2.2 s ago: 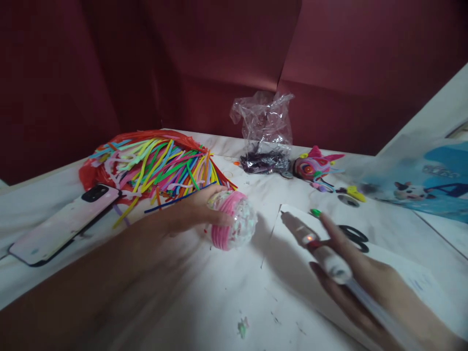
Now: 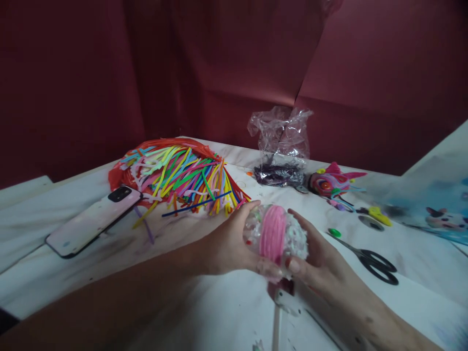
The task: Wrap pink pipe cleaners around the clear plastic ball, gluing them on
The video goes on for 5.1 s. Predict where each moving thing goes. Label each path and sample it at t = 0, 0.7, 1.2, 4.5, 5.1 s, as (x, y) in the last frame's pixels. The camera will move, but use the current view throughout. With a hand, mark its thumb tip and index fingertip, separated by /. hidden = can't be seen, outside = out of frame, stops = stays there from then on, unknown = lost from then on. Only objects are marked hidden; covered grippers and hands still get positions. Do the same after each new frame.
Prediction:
clear plastic ball with pink wrapping: (276, 241) (229, 247) (214, 244) (249, 258) (270, 266)
left hand: (284, 278)/(259, 204) (217, 291)/(230, 214) (195, 278)/(223, 209) (233, 290)/(260, 229) (262, 279)/(280, 247)
right hand: (293, 255)/(291, 210) (247, 188)/(254, 198) (199, 177)/(200, 179) unknown

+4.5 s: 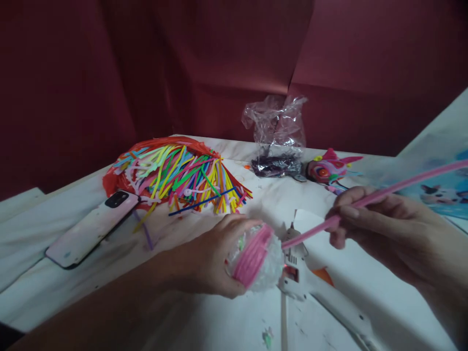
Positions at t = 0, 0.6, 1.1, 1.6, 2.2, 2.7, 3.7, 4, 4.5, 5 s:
clear plastic ball with pink wrapping: (256, 257) (278, 263) (268, 260) (265, 260) (266, 260) (266, 260) (268, 261) stops
left hand: (242, 292)/(265, 226) (272, 277)/(287, 243) (261, 270)/(277, 239) (260, 269)/(273, 238) (260, 268)/(273, 237) (261, 270)/(275, 239) (269, 271)/(273, 238) (261, 271)/(276, 239) stops

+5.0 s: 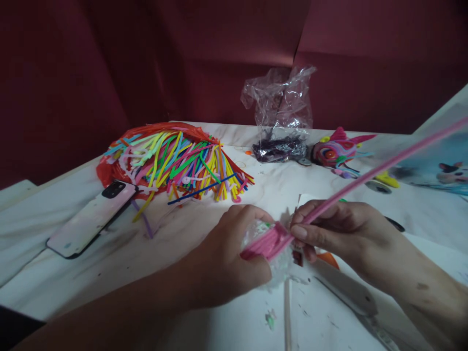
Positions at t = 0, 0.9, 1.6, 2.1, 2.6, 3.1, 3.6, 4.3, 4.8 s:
clear plastic ball with pink wrapping: (267, 251) (267, 251) (268, 251) (270, 251) (271, 253) (274, 253) (275, 254) (277, 255) (271, 251)
pink pipe cleaner: (368, 181) (375, 175) (379, 179) (386, 175) (393, 174) (410, 161) (411, 161) (427, 158) (398, 150)
left hand: (257, 262)/(273, 226) (258, 262)/(273, 224) (260, 254)/(274, 224) (263, 257)/(274, 223) (266, 260)/(279, 225) (269, 253)/(280, 224) unknown

